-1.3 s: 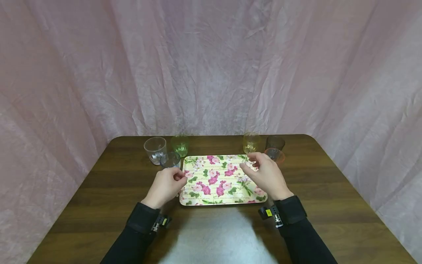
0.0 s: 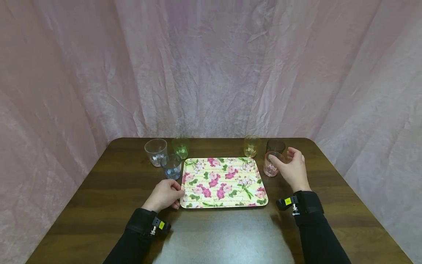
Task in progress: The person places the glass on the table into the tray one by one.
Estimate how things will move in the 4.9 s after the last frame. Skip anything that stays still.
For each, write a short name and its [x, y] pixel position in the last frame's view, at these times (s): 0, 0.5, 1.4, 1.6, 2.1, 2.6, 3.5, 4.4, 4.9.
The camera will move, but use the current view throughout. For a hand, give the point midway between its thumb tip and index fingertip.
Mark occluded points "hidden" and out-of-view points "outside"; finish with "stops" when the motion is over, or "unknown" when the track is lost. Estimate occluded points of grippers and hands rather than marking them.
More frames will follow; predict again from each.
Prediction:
pink glass: [272, 164] [272, 164] [272, 164] [272, 163] [272, 163] [272, 161] [268, 154] [259, 149] [251, 146]
right hand: [278, 152] [272, 158] [270, 162] [270, 162] [269, 161] [270, 159] [267, 152] [257, 146] [250, 144]

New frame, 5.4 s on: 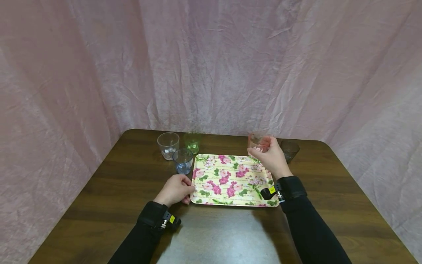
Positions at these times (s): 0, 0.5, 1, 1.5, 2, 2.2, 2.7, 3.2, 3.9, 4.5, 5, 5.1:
pink glass: [256, 146] [248, 148] [240, 147] [232, 148] [224, 149] [220, 150] [213, 152] [210, 155] [207, 156] stops
right hand: [254, 143] [245, 145] [237, 145] [229, 146] [221, 147] [218, 148] [211, 150] [207, 152] [204, 154] stops

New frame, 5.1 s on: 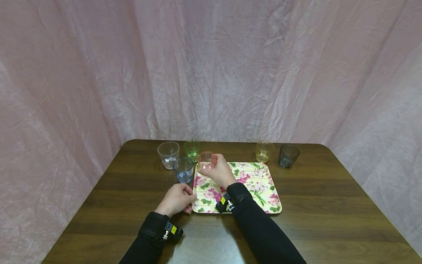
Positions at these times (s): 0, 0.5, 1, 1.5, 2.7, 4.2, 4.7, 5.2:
right hand: [204, 162] [208, 158] [214, 156] [223, 152] [255, 145] [286, 146] [292, 149] [296, 150]

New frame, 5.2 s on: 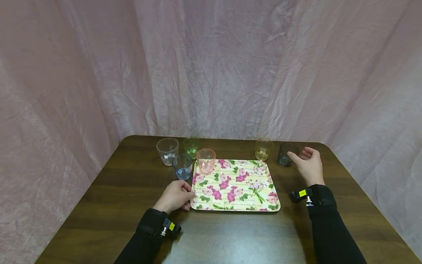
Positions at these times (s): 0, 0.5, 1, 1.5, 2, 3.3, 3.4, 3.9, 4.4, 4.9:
dark gray glass: [287, 155] [287, 155] [287, 155] [287, 156] [287, 155] [291, 148] [291, 146] [286, 141] [283, 140] [278, 139]
right hand: [296, 149] [294, 149] [290, 150] [287, 151] [286, 151] [289, 144] [289, 142] [283, 139] [280, 137] [275, 136]

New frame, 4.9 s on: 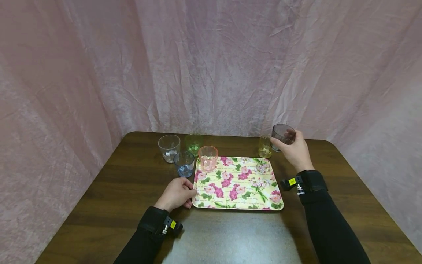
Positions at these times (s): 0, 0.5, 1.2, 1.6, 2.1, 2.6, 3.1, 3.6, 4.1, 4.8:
dark gray glass: [282, 137] [273, 137] [259, 140] [253, 142] [248, 146] [241, 151] [237, 155] [235, 158] stops
right hand: [279, 134] [269, 133] [255, 136] [249, 139] [244, 143] [237, 149] [233, 152] [232, 156] stops

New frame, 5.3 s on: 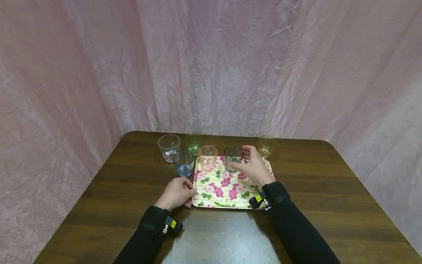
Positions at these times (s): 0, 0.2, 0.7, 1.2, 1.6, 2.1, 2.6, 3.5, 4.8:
right hand: [235, 154] [237, 154] [242, 154] [248, 153] [254, 150] [266, 148] [274, 146] [268, 143] [264, 143]

